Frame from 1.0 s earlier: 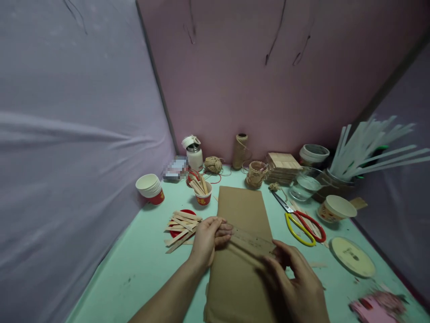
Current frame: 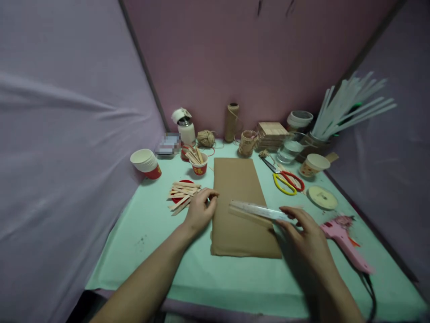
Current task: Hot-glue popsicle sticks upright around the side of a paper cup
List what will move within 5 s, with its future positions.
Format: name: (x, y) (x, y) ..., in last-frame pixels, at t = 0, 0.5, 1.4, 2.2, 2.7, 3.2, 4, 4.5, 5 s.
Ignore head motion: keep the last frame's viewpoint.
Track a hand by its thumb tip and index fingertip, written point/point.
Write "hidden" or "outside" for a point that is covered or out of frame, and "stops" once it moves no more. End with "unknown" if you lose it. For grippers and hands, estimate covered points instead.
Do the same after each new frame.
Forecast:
clear plastic ruler: (259, 211) (246, 236) (241, 239) (238, 239) (240, 239) stops
left hand: (215, 199)/(220, 198) (220, 209)/(229, 207) (227, 246)/(228, 226) (263, 286)/(252, 252) (267, 286)/(253, 248) (268, 277)/(253, 242) (258, 266)/(255, 239) (258, 265)/(257, 240) (256, 264)/(258, 242)
right hand: (280, 218)/(279, 212) (267, 240)/(265, 230) (278, 247)/(276, 234) (267, 258)/(259, 240) (267, 255)/(260, 240) (233, 177)/(231, 172) (348, 172)/(343, 173) (323, 158)/(319, 159) (289, 184)/(292, 179)

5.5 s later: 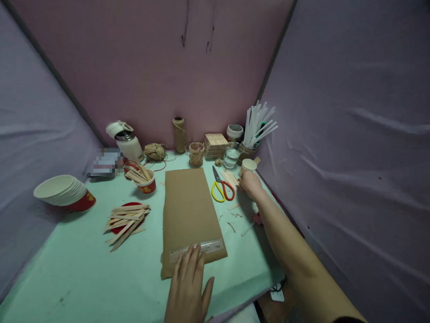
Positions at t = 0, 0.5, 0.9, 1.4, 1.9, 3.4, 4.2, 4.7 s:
clear plastic ruler: (196, 250) (196, 250) (196, 250) (196, 250) (196, 250) hidden (192, 215) (192, 194)
paper cup with sticks glued on: (249, 167) (249, 167) (249, 167) (248, 166) (245, 171) (180, 207) (171, 205) (188, 217)
left hand: (206, 274)/(206, 251) (206, 273)/(207, 250) (206, 272)/(207, 250) (207, 272)/(207, 250) (206, 265)/(204, 242) (186, 215)/(183, 193) (177, 218)/(167, 186) (193, 236)/(190, 204)
right hand: (238, 180)/(241, 181) (242, 185)/(242, 182) (252, 174)/(254, 170) (245, 166)/(255, 153) (245, 164)/(250, 164) (186, 223)/(187, 199) (200, 216)/(200, 216) (200, 203)/(199, 201)

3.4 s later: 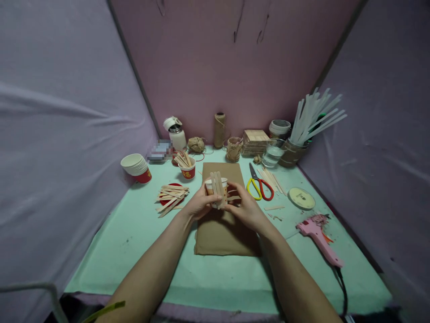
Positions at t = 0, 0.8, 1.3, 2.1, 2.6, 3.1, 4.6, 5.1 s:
clear plastic ruler: hidden (225, 205) (227, 185) (226, 191) (227, 191) (226, 192) (226, 186) (229, 186)
paper cup with sticks glued on: (217, 191) (209, 188) (223, 203) (223, 199) (223, 198) (223, 199) (213, 197) (215, 201)
left hand: (223, 198)/(220, 179) (214, 199)/(206, 171) (227, 221)/(226, 191) (220, 209)/(223, 207) (220, 207)/(223, 208) (219, 208)/(223, 208) (210, 204)/(212, 207) (215, 213)/(212, 209)
right hand: (222, 207)/(225, 185) (234, 206)/(234, 206) (236, 193)/(235, 191) (236, 201)/(232, 202) (226, 210)/(224, 207) (223, 207)/(224, 211) (238, 197)/(240, 194) (240, 199)/(244, 196)

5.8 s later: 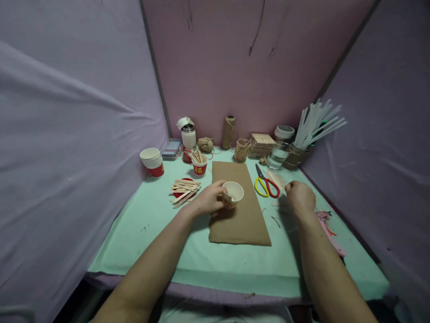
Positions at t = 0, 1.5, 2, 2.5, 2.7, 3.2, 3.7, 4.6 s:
wooden popsicle stick: hidden hidden hidden hidden hidden (198, 151) (216, 141) (213, 172)
left hand: (231, 205)/(228, 202) (232, 212)/(233, 186) (235, 213)/(233, 187) (235, 213)/(233, 186) (235, 212)/(233, 186) (234, 212)/(233, 186) (234, 216)/(232, 183) (212, 174)/(213, 176)
right hand: (291, 185)/(289, 187) (216, 157)/(213, 155) (193, 155)/(189, 158) (192, 147)/(192, 151) (192, 145)/(192, 149) (199, 139)/(196, 142) (221, 131)/(224, 137) (216, 156)/(218, 160)

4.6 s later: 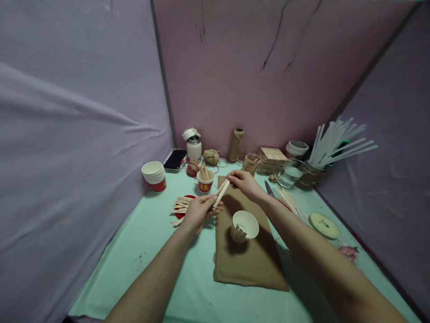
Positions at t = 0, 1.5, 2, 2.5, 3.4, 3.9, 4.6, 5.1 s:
paper cup with sticks glued on: (244, 227) (244, 227) (244, 227) (244, 227) (246, 226) (244, 225) (250, 233) (250, 233)
wooden popsicle stick: (221, 194) (198, 193) (221, 203) (226, 210) (280, 233) (266, 240) (260, 245) (257, 261)
left hand: (220, 197)/(221, 198) (203, 190)/(200, 186) (224, 206)/(223, 199) (229, 211)/(230, 206) (241, 232)/(242, 236) (239, 232)/(242, 228) (252, 242)/(250, 230) (254, 246)/(253, 246)
right hand: (225, 176)/(227, 180) (223, 163)/(221, 160) (292, 193)/(296, 193) unknown

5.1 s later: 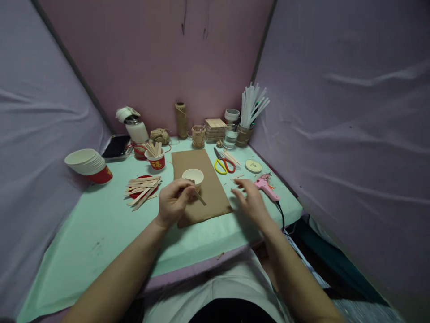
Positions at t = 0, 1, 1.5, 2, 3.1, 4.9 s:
pink hot glue gun: (266, 187) (275, 179) (234, 203) hidden (237, 216) (237, 222)
wooden popsicle stick: (198, 196) (192, 200) (208, 208) (207, 206) (205, 206) (200, 204)
left hand: (194, 186)/(195, 188) (181, 183)/(181, 184) (201, 199)/(200, 196) (210, 206)/(207, 204) (204, 206)/(206, 202) (202, 203)/(201, 199)
right hand: (235, 190)/(234, 183) (269, 184)/(266, 187) (222, 216)/(226, 215) unknown

